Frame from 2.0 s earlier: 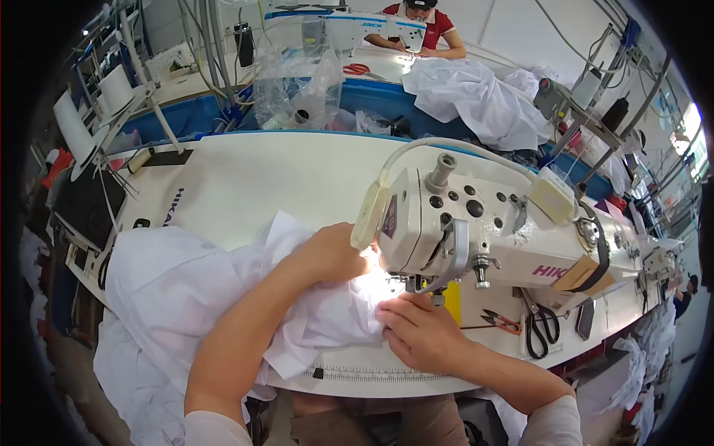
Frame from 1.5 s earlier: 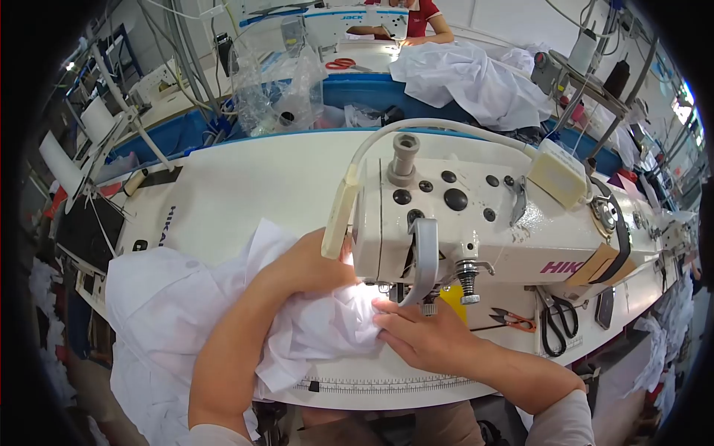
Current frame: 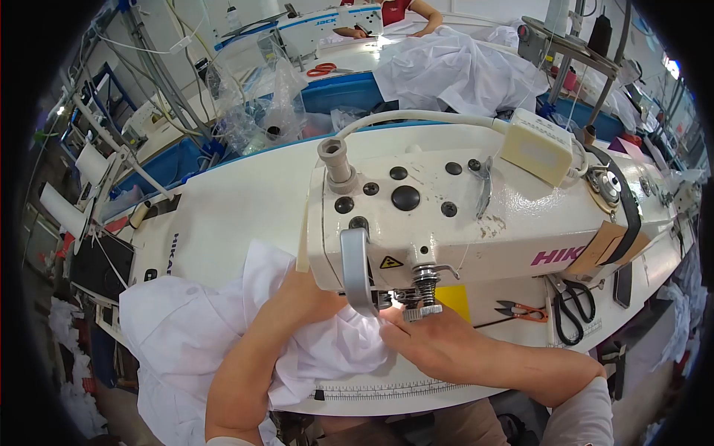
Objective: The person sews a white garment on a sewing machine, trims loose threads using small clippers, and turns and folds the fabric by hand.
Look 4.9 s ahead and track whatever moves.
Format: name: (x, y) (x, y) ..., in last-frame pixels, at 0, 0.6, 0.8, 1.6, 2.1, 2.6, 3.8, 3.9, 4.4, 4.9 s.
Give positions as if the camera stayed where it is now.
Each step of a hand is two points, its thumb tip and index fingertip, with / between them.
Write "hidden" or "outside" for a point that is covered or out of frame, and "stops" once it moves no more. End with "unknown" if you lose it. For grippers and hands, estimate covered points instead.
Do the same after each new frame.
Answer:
left hand: (359, 286)/(363, 262) (360, 279)/(366, 258) (357, 278)/(366, 256) (357, 275)/(362, 249) (352, 273)/(362, 247) (348, 295)/(347, 276) (378, 354)/(372, 334) (376, 352)/(373, 325) (380, 351)/(380, 319) (372, 341)/(380, 319)
right hand: (402, 346)/(400, 339) (406, 342)/(398, 338) (407, 344)/(401, 338) (391, 342)/(398, 333) (390, 344)/(397, 335) (391, 338)/(400, 331) (407, 312)/(411, 306) (409, 305)/(411, 298) (419, 291)/(416, 279) (409, 309)/(402, 300)

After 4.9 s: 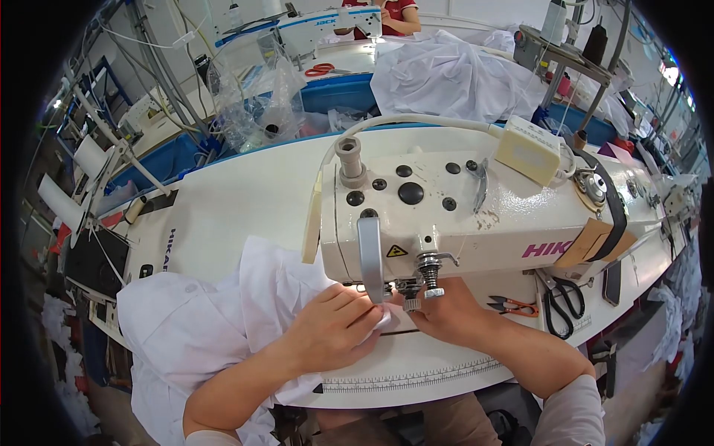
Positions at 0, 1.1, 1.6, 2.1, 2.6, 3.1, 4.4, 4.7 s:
left hand: (370, 333)/(378, 311) (368, 327)/(377, 309) (365, 330)/(367, 309) (347, 354)/(353, 338) (360, 351)/(373, 344) (369, 330)/(368, 320) (356, 325)/(363, 306) (357, 321)/(361, 308)
right hand: (405, 302)/(399, 294) (396, 303)/(387, 299) (395, 304)/(388, 299) (392, 309)/(392, 299) (398, 336)/(387, 324) (398, 335)/(393, 328) (387, 309)/(387, 304) (387, 313)/(386, 308)

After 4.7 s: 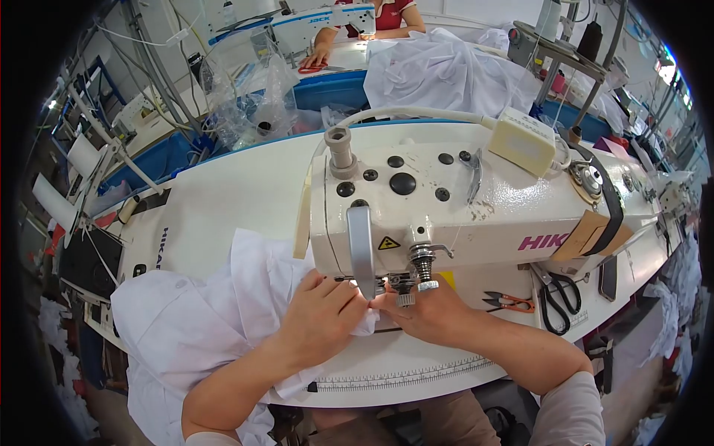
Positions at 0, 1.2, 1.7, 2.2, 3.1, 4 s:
left hand: (351, 318)/(355, 304) (340, 333)/(356, 305) (341, 330)/(357, 300) (339, 323)/(354, 291) (345, 336)/(349, 316) (349, 335)/(353, 318)
right hand: (381, 310)/(380, 304) (384, 336)/(370, 313) (380, 336)/(371, 309) (377, 334)/(370, 302) stops

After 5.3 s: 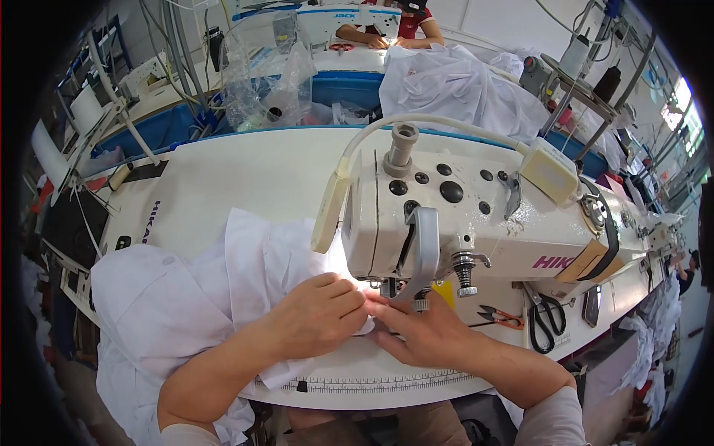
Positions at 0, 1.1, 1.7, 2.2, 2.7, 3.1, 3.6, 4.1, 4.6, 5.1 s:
left hand: (349, 325)/(354, 317) (343, 327)/(356, 302) (349, 320)/(360, 305) (353, 313)/(364, 305) (357, 310)/(366, 296) (361, 322)/(366, 315) (344, 308)/(351, 297) (358, 303)/(361, 293) (355, 308)/(356, 302) (341, 321)/(359, 303)
right hand: (380, 335)/(372, 307) (377, 339)/(369, 313) (380, 338)/(378, 311) (377, 309)/(375, 297) (380, 305)/(374, 291) (376, 310)/(384, 301) (375, 307)/(380, 301) (375, 305)/(379, 295) (376, 312)/(381, 308) (377, 326)/(381, 316)

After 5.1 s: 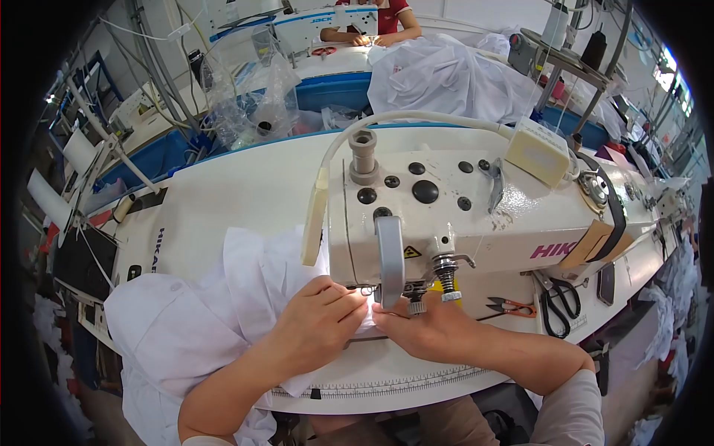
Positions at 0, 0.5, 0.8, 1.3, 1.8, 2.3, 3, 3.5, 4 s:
white shirt garment: (215, 321) (212, 322) (213, 320) (211, 318) (207, 318) (205, 320) (212, 415) outside outside
left hand: (346, 327)/(361, 309) (346, 323)/(359, 307) (348, 318)/(359, 303) (347, 306)/(359, 293) (343, 299)/(350, 293) (340, 295)/(343, 293) (312, 358)/(316, 349) outside outside
right hand: (382, 329)/(387, 319) (385, 327)/(384, 317) (384, 322)/(373, 315) (378, 312)/(388, 310) (380, 315)/(368, 297) (379, 312)/(369, 297) (394, 391)/(386, 370) outside outside

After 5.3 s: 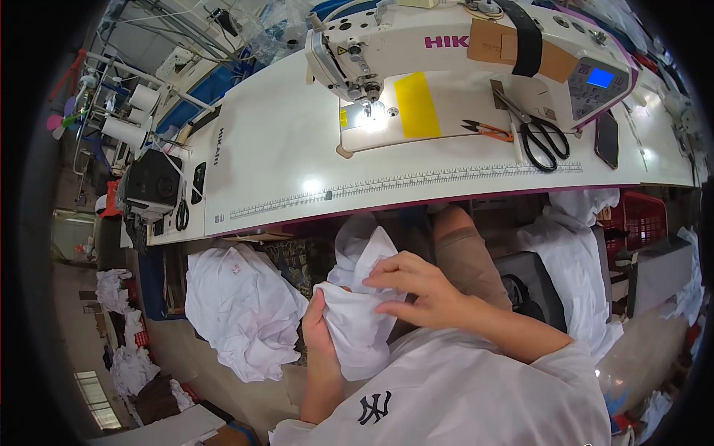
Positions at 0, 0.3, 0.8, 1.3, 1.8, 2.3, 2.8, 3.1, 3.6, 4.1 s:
left hand: (310, 288)/(341, 289) (317, 288)/(346, 288) (320, 294)/(336, 293) (316, 294)/(341, 289) (320, 289)/(349, 286) (321, 289)/(352, 286) (314, 294)/(331, 290) (300, 291)/(313, 288) (295, 311)/(307, 303) (353, 334)/(355, 321)
right hand: (382, 308)/(369, 284) (371, 299)/(370, 291) (415, 256)/(418, 263) (383, 290)/(383, 284) (381, 302)/(382, 294) (391, 280)/(393, 276) (409, 271)/(398, 263) (390, 298)/(378, 277) (393, 312)/(390, 300) (410, 345)/(403, 334)

